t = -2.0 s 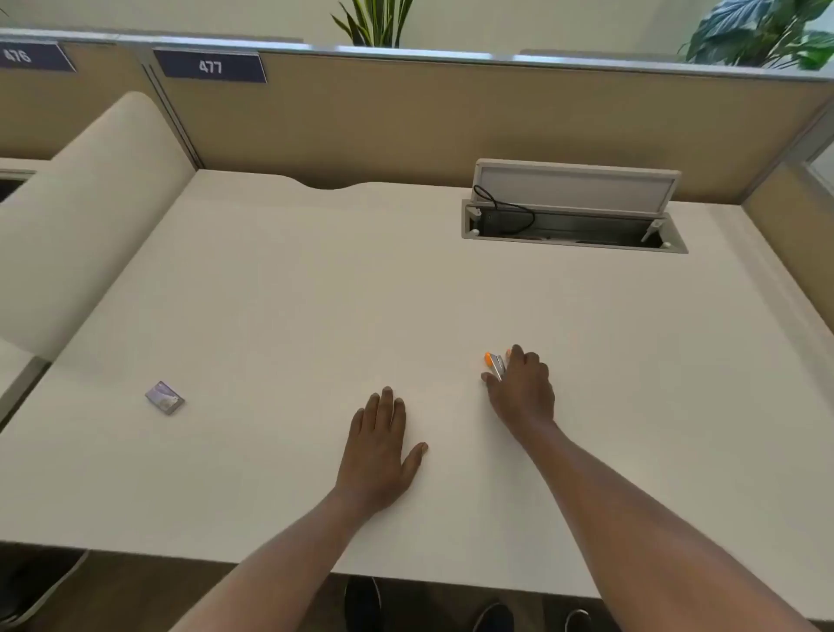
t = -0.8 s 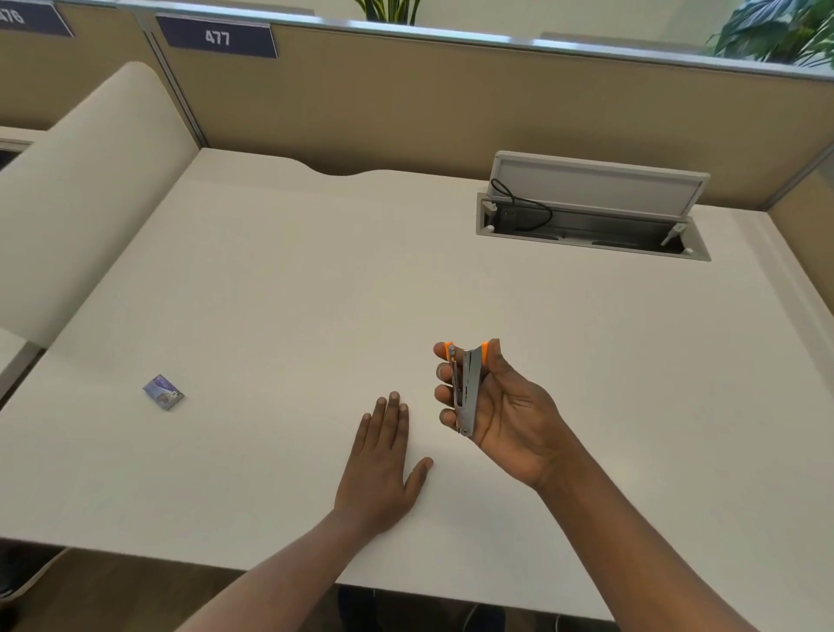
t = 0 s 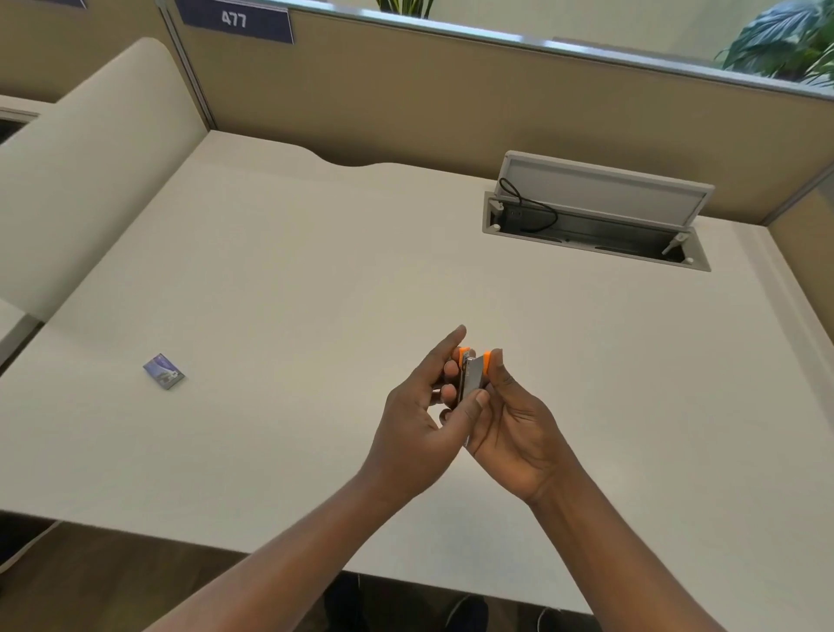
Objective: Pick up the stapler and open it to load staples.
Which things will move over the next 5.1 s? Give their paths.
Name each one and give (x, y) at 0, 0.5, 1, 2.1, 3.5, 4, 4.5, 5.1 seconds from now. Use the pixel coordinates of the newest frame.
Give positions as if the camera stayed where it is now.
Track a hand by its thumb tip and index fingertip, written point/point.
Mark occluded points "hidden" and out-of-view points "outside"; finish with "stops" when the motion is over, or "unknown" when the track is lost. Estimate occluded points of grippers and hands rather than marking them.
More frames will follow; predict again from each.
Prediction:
metal stapler with orange tips: (472, 383) (476, 393) (478, 397) (483, 379) (501, 371) (486, 387) (470, 410) (464, 413)
left hand: (478, 395)/(463, 332) (436, 377)/(435, 345) (414, 410)/(391, 364) (413, 403)/(389, 363) (500, 406)/(512, 393) (478, 467)/(484, 455) (476, 355)/(469, 309) (470, 360)/(462, 329)
right hand: (491, 352)/(454, 357) (496, 353)/(452, 354) (494, 357)/(465, 360) (500, 335)/(452, 336) (503, 341)/(474, 338) (489, 323)/(467, 320) (476, 331)/(451, 318) (473, 336)/(446, 316)

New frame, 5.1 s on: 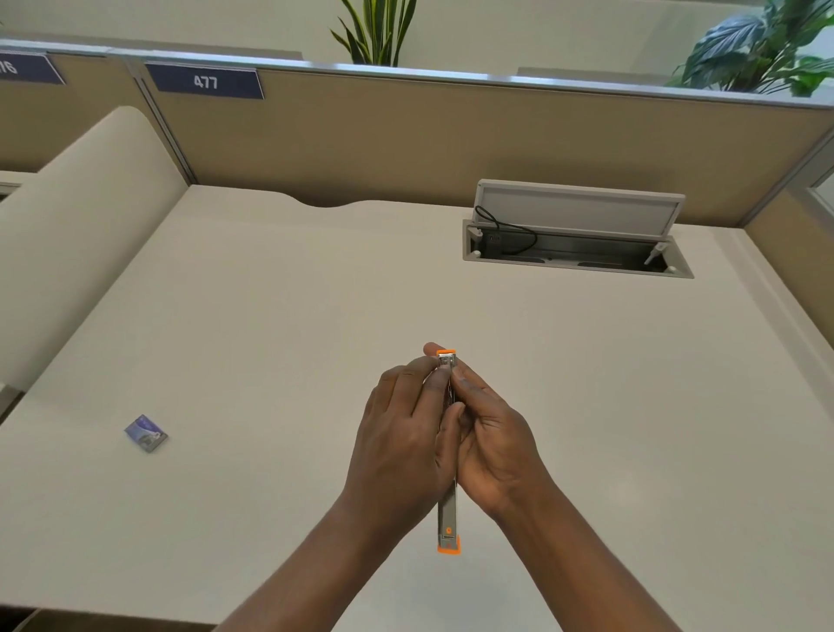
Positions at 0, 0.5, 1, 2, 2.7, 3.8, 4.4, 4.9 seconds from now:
metal stapler with orange tips: (448, 456) (445, 460) (457, 419) (449, 406) (431, 409) (506, 477) (483, 472) (449, 457)
left hand: (449, 400)/(440, 368) (438, 409)/(438, 396) (455, 444)/(448, 456) (403, 365)/(458, 352) (397, 357)/(459, 349) (353, 388)/(394, 379) (385, 415)/(399, 408) (431, 471)/(432, 456)
right hand: (450, 374)/(423, 355) (447, 378)/(420, 356) (456, 374)/(431, 356) (443, 388)/(422, 349) (445, 399)/(417, 368) (501, 419)/(481, 399) (483, 417)/(463, 399) (458, 408)/(445, 387)

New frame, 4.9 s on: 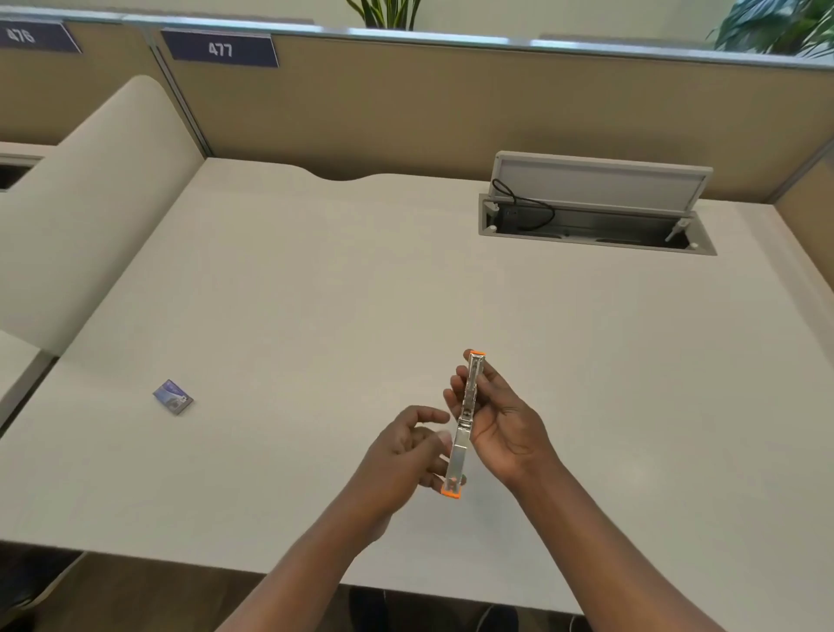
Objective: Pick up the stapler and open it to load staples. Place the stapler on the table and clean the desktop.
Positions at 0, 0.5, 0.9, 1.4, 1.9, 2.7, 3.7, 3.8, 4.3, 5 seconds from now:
metal stapler with orange tips: (464, 424) (429, 423) (432, 389) (400, 366) (375, 377) (376, 391) stops
tiny loose staple piece: (413, 417) (413, 417) (413, 417) (413, 417) (413, 417) hidden hidden hidden (597, 493) outside
left hand: (446, 435)/(447, 421) (438, 384)/(429, 422) (422, 401)/(419, 390) (414, 369)/(408, 395) (376, 382)/(362, 396) (375, 404)/(360, 384) (395, 446)/(390, 415) (394, 446)/(389, 417) (517, 475)/(508, 431) (695, 533)/(697, 488)
right hand: (474, 376)/(460, 356) (444, 377)/(430, 352) (442, 380)/(428, 362) (444, 364)/(414, 353) (439, 420)/(430, 407) (432, 418)/(433, 419) (434, 417)/(433, 422) (449, 419)/(446, 422) (572, 473)/(566, 472) outside

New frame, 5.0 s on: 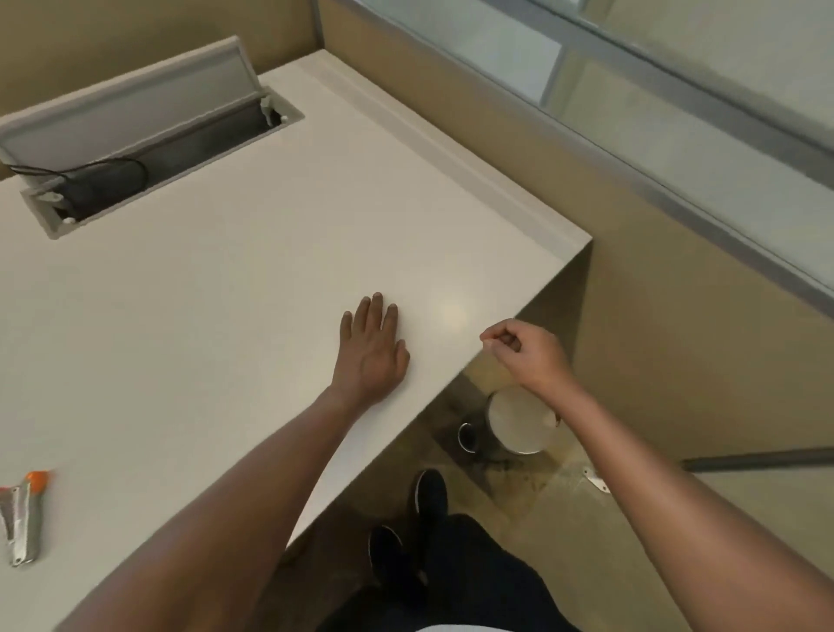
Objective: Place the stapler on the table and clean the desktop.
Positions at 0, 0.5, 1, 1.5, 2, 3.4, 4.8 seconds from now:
left hand: (398, 343)/(388, 310) (506, 342)/(507, 305) (546, 332)/(553, 296) (557, 328)/(559, 295) (556, 325)/(554, 297) (555, 329)/(547, 309) (312, 389)/(273, 353)
right hand: (488, 342)/(483, 341) (569, 413)/(567, 414) (564, 404)/(562, 403) (571, 404)/(567, 402) (548, 423)/(544, 419) (554, 455)/(548, 454) (387, 324)/(397, 287)

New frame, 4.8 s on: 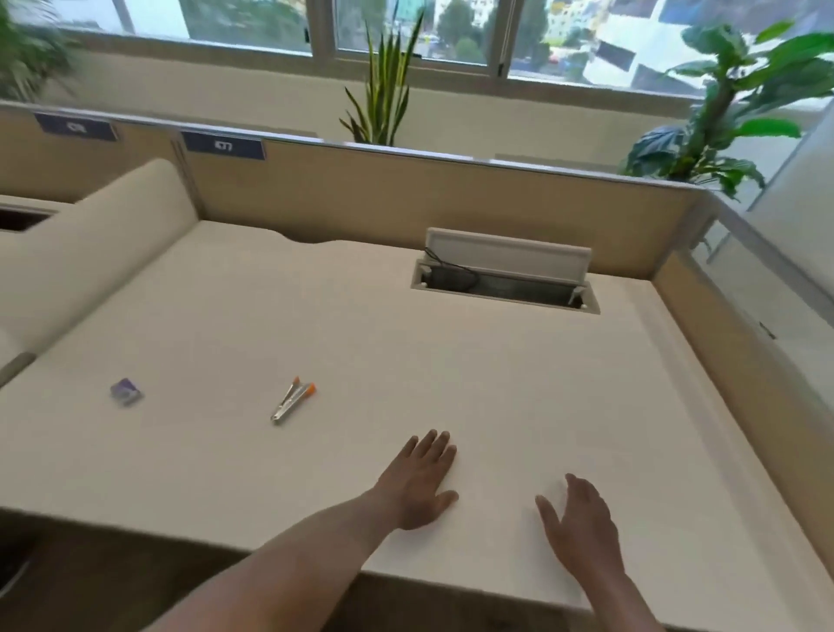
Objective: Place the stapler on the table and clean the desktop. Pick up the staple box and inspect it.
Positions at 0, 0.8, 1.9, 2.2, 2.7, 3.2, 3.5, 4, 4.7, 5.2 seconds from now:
small blue staple box: (125, 392) (125, 392) (195, 362) (216, 362) (224, 356) (225, 354) (224, 354) (235, 352) (244, 350) (244, 353)
left hand: (455, 486)/(452, 438) (266, 451)/(263, 425) (211, 369)/(202, 344) (212, 364)/(213, 352) (210, 352)/(213, 349) (202, 352)/(211, 345) (199, 354)/(210, 341) (211, 347)/(220, 342) (218, 364)/(223, 357) (226, 365)/(233, 365)
right hand: (543, 497)/(572, 478) (365, 446)/(390, 411) (219, 361)/(223, 365) (236, 361)/(226, 362) (249, 360)/(237, 351) (255, 358)/(238, 347) (255, 358)/(237, 345) (258, 357)/(245, 346) (263, 347)/(253, 338) (266, 348)/(254, 337)

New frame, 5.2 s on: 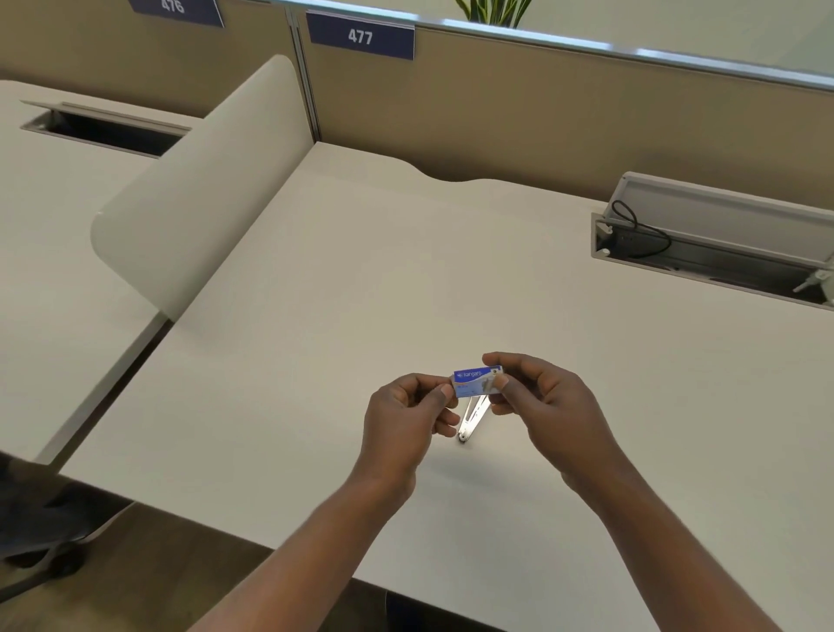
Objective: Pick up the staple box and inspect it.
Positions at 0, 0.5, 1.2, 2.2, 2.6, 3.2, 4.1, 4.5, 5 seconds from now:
small blue staple box: (477, 382) (477, 389) (483, 382) (480, 381) (482, 381) (473, 386) (463, 387) (429, 390) (293, 372)
left hand: (443, 390)/(454, 391) (443, 385)/(442, 395) (454, 398)/(459, 376) (422, 382)/(404, 382) (426, 377)/(433, 363) (446, 379)/(444, 390) (426, 385)/(430, 395) (408, 385)/(413, 393) (281, 372)/(280, 382)
right hand: (507, 377)/(488, 359) (500, 388)/(483, 373) (506, 385)/(488, 372) (501, 389)/(484, 375) (503, 390)/(485, 377) (493, 394)/(475, 381) (483, 389)/(471, 376) (444, 391)/(438, 379) (434, 419)/(425, 415)

